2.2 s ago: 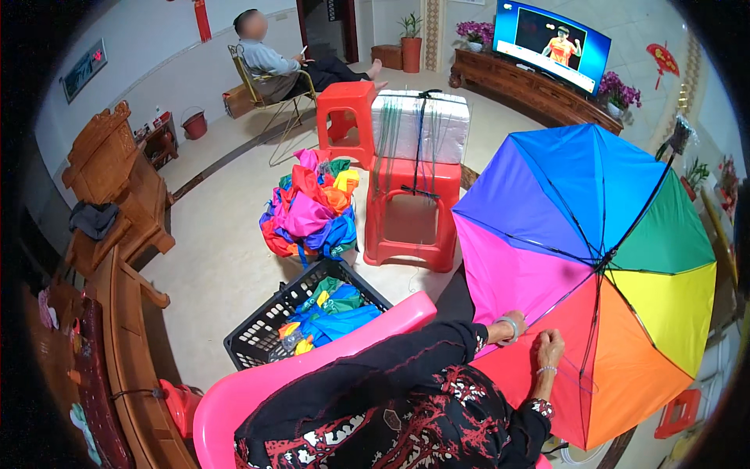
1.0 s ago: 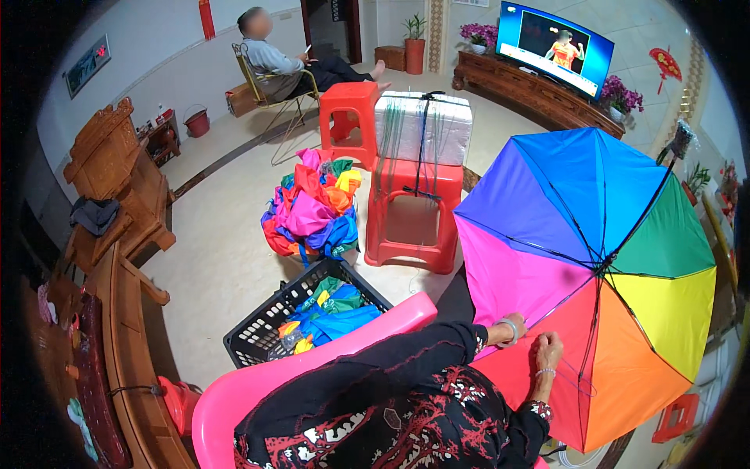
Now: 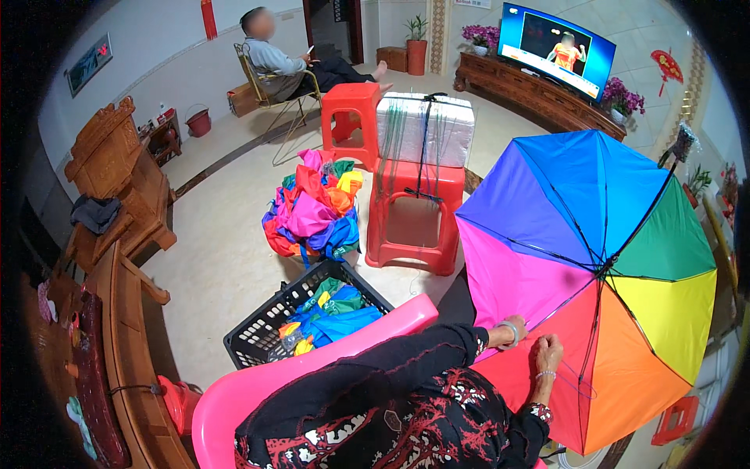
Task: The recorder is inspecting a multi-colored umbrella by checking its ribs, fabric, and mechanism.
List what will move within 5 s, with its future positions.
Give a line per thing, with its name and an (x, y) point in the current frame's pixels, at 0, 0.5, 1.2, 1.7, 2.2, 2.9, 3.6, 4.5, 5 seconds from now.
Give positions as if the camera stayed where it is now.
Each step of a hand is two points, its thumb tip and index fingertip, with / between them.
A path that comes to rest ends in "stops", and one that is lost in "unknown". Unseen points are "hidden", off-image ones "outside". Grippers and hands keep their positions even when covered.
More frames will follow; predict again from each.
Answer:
rainbow umbrella: (599, 277) (599, 278) (599, 275) (596, 274) (571, 311) (573, 311) (575, 306) (599, 280) (604, 279)
left hand: (524, 330)/(517, 331) (525, 331)/(518, 333) (519, 336)/(515, 336) (507, 333)/(508, 332) (513, 325)/(509, 332) (518, 324)/(514, 331) (515, 324)/(511, 332) (511, 336)/(508, 336) (525, 337)/(521, 336)
right hand: (545, 339)/(542, 342) (545, 341)/(542, 344) (544, 340)/(541, 343) (542, 334)/(542, 336) (539, 335)/(537, 333) (530, 336)/(530, 335) stops

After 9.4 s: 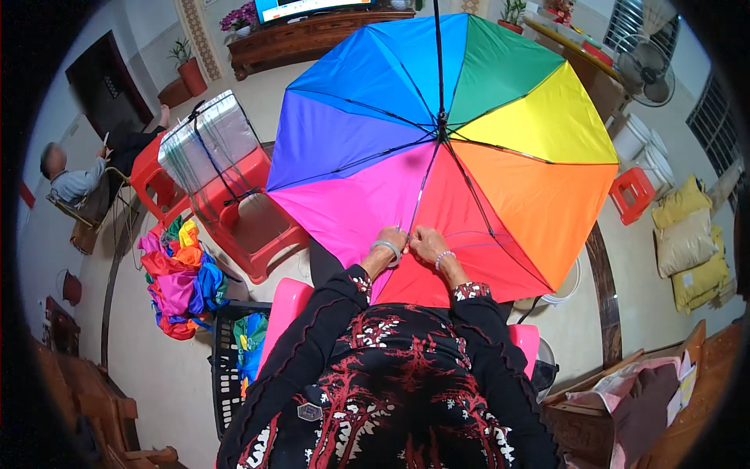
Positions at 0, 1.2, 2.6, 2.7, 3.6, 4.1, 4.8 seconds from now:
rainbow umbrella: (442, 140) (435, 143) (441, 161) (440, 161) (441, 162) (438, 169) (438, 176)

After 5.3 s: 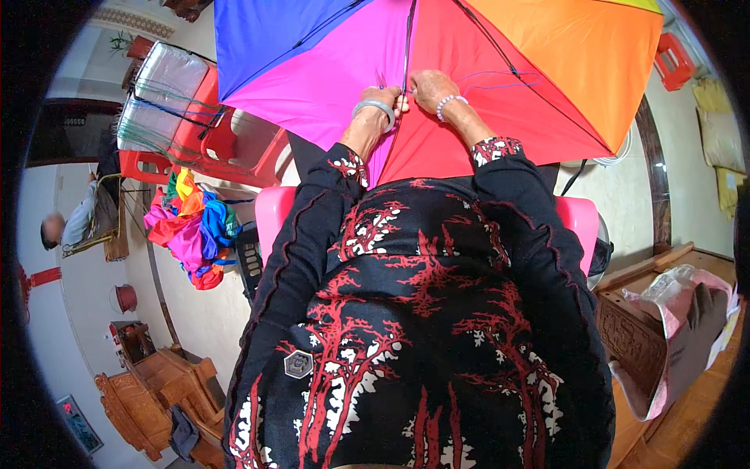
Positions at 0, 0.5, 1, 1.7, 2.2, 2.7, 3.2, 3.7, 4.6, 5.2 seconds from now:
rainbow umbrella: (427, 19) (425, 19) (424, 20) (426, 23) (425, 27) (427, 25) (426, 24) (421, 29) (425, 9) outside
needle with blue thread: (411, 87) (406, 84) (413, 80) (408, 84) (411, 88) (409, 88) (405, 85) (428, 63) outside hidden
small thread snips: (382, 87) (381, 86) (382, 86) (384, 85) hidden hidden hidden (380, 85) (402, 86) (402, 86)
left hand: (399, 87)/(402, 95) (399, 86)/(401, 93) (388, 90)/(393, 91) (398, 88)/(399, 92) (385, 89)/(388, 91) (387, 88)/(391, 91) (392, 86)/(397, 91) (397, 87)/(399, 94) (408, 93)/(409, 94) (408, 94)/(408, 94)
right hand: (417, 85)/(419, 86) (410, 84)/(415, 86) (418, 77)/(417, 81) (413, 84)/(412, 87) (417, 82)/(416, 87) (415, 83)/(416, 87) (412, 84)/(413, 87) (430, 65)/(433, 65) unknown

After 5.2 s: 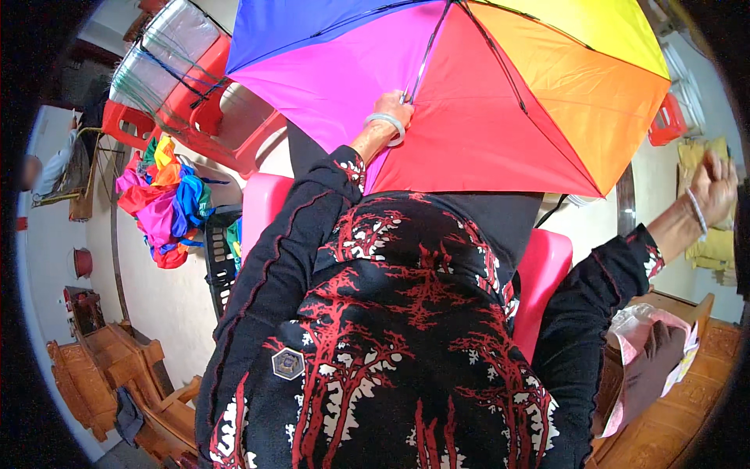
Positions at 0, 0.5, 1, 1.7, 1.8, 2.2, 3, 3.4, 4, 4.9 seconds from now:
rainbow umbrella: (451, 21) (452, 12) (450, 7) outside stops
needle with blue thread: (708, 157) (640, 92) (422, 98) (414, 102) (418, 102) (419, 96) (424, 94) stops
small thread snips: (404, 97) (402, 96) (399, 96) (398, 101) (403, 100) (403, 97) (415, 101) (420, 100) (426, 96) (425, 93)
right hand: (717, 134)/(715, 153) (643, 85)/(644, 79) (426, 101)/(429, 98) (418, 102)/(420, 103) (420, 101)/(422, 103) (422, 98)/(426, 100) (424, 96)/(422, 93) stops

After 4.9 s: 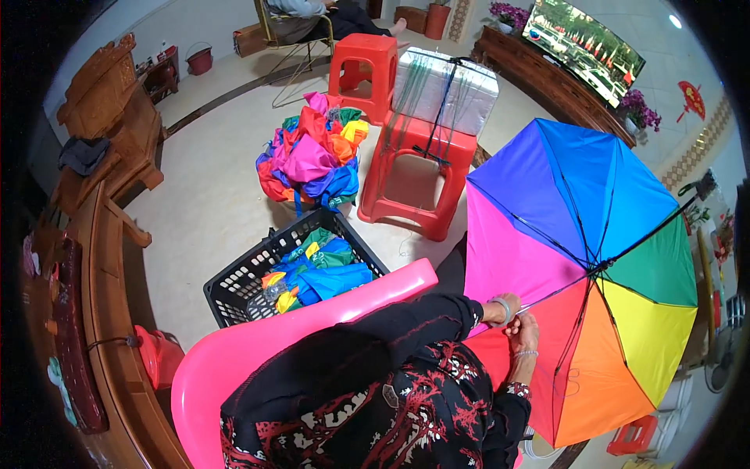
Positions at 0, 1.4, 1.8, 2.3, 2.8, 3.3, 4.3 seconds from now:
rainbow umbrella: (591, 274) (591, 271) (590, 275) (590, 274) (586, 270) (571, 290) (578, 285)
small thread snips: (519, 311) (519, 313) (519, 314) (521, 312) (511, 291) (505, 293) (508, 310)
left hand: (511, 311)/(510, 310) (512, 312)/(510, 310) (511, 312)/(510, 309) (512, 312)/(510, 310) (504, 296)/(501, 294) (504, 297)/(497, 293) (502, 311)/(502, 302)

